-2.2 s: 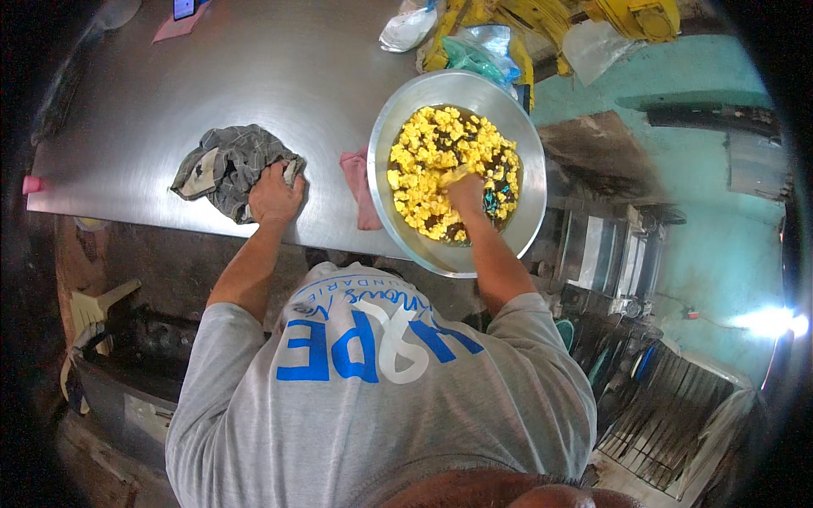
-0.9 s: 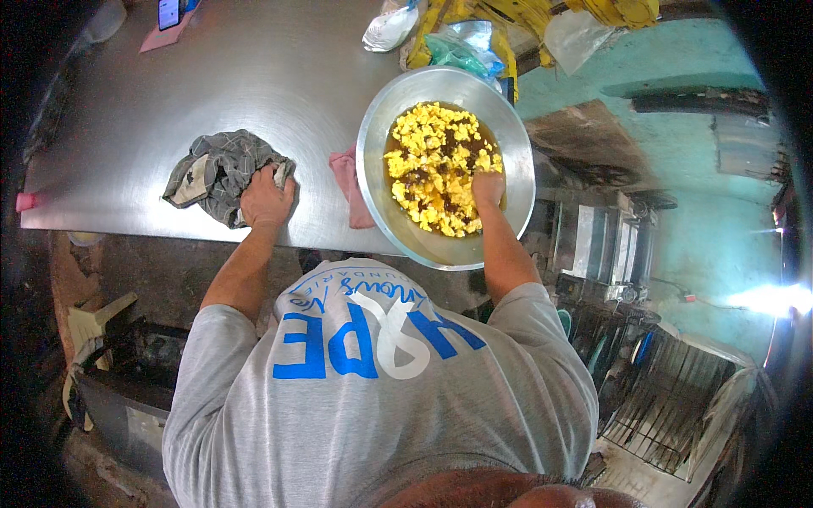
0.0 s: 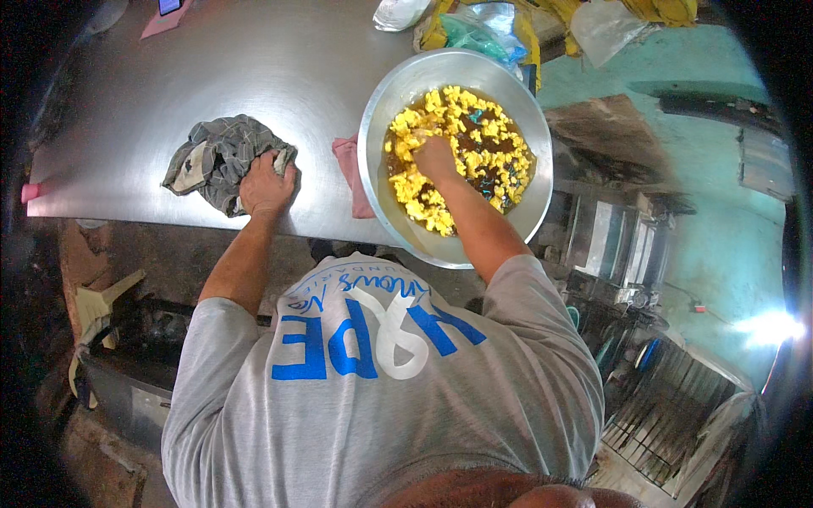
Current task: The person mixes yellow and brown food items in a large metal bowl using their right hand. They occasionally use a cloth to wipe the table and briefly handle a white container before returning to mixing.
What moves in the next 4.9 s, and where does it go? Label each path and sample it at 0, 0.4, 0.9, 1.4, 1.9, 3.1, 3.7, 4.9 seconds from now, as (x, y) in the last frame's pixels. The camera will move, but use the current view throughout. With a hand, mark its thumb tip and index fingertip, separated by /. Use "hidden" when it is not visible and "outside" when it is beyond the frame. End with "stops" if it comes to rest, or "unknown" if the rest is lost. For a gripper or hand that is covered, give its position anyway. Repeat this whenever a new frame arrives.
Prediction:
yellow food chunks: (457, 159) (458, 155) (442, 153) (456, 159) (440, 156) (449, 153) stops
right hand: (421, 150)/(425, 150) (449, 187)/(462, 192) (409, 183)/(419, 184) (468, 131)/(484, 135) (457, 141)/(464, 148) (426, 159)/(438, 154) (416, 173)/(424, 167) (417, 143)/(423, 143)

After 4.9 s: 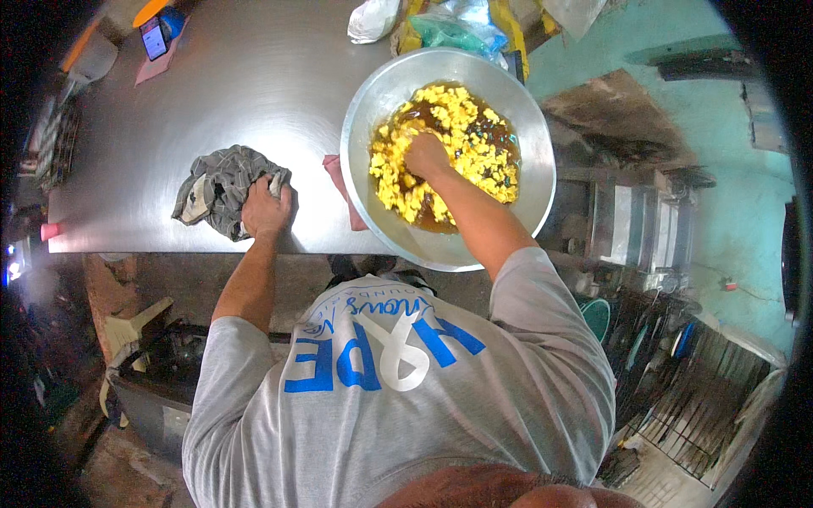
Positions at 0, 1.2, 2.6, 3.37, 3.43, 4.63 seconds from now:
yellow food chunks: (443, 155) (444, 163) (439, 159) (453, 162) (458, 162) (446, 158)
right hand: (409, 150)/(416, 149) (462, 135)/(467, 144) (472, 173)/(479, 177) (446, 188)/(453, 187) (459, 183)/(460, 188) (460, 153)/(469, 160)

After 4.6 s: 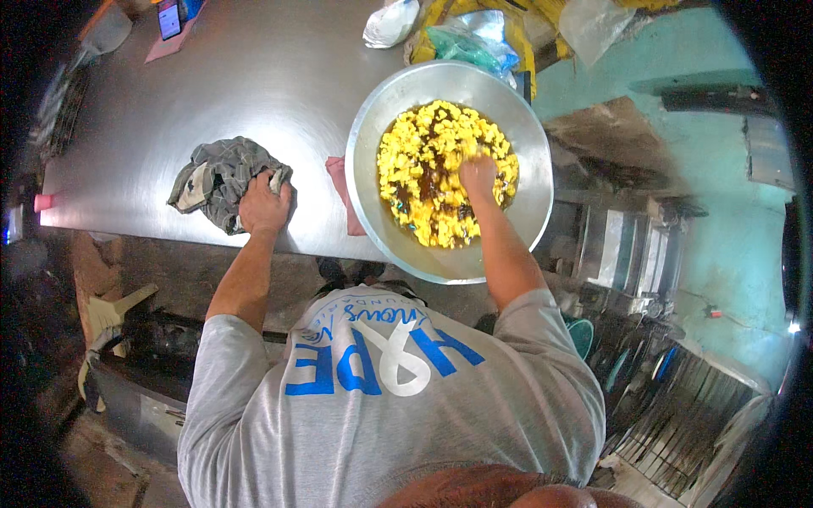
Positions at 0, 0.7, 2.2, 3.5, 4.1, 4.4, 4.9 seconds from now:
right hand: (462, 168)/(470, 175) (464, 162)/(472, 164) (432, 153)/(437, 155) (470, 184)/(473, 189) (438, 164)/(442, 168) (424, 192)/(433, 196) (433, 179)/(444, 180)

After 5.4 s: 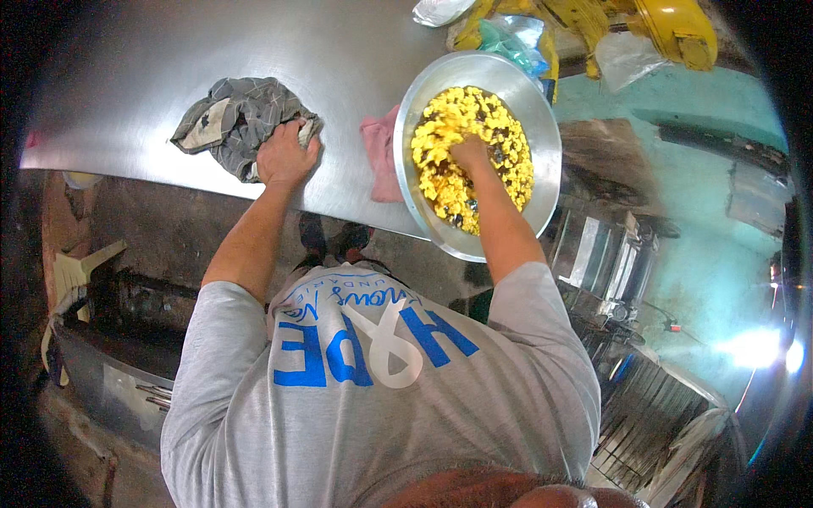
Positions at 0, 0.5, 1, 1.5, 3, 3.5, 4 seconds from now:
right hand: (449, 145)/(461, 143) (472, 184)/(478, 185) (418, 139)/(433, 139) (499, 146)/(503, 153) (479, 156)/(483, 159) (493, 131)/(498, 132) (473, 135)/(478, 136)

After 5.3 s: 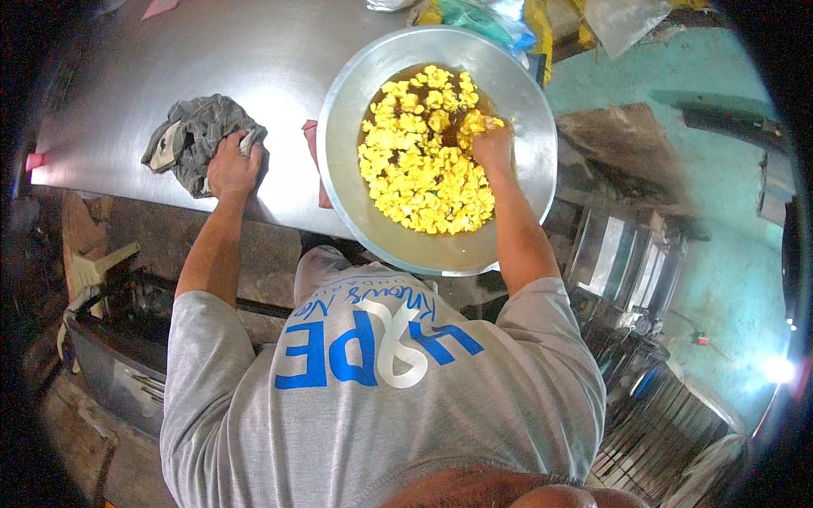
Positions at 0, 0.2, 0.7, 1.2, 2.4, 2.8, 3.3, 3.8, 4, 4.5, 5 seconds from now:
right hand: (476, 140)/(481, 145) (485, 157)/(496, 162) (469, 176)/(472, 177) (473, 180)/(476, 178) (418, 164)/(426, 163) (405, 150)/(411, 145) (449, 168)/(462, 170) (452, 167)/(461, 167) (429, 135)/(444, 133) (454, 149)/(458, 151) (501, 139)/(512, 139)

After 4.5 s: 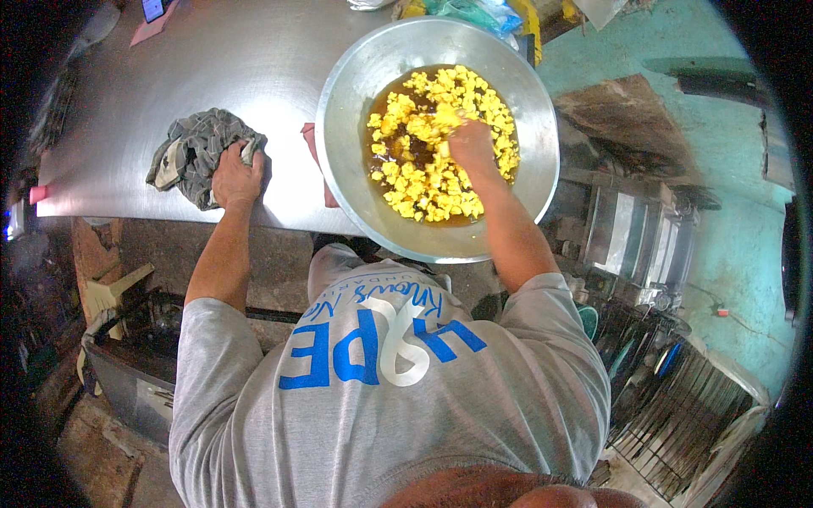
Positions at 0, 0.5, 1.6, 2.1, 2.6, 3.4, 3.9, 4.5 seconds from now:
right hand: (455, 137)/(459, 139) (501, 122)/(512, 122) (463, 149)/(475, 150) (478, 127)/(483, 120) (471, 144)/(475, 138) (441, 157)/(445, 154) (445, 163)/(456, 158) (437, 189)/(442, 185)

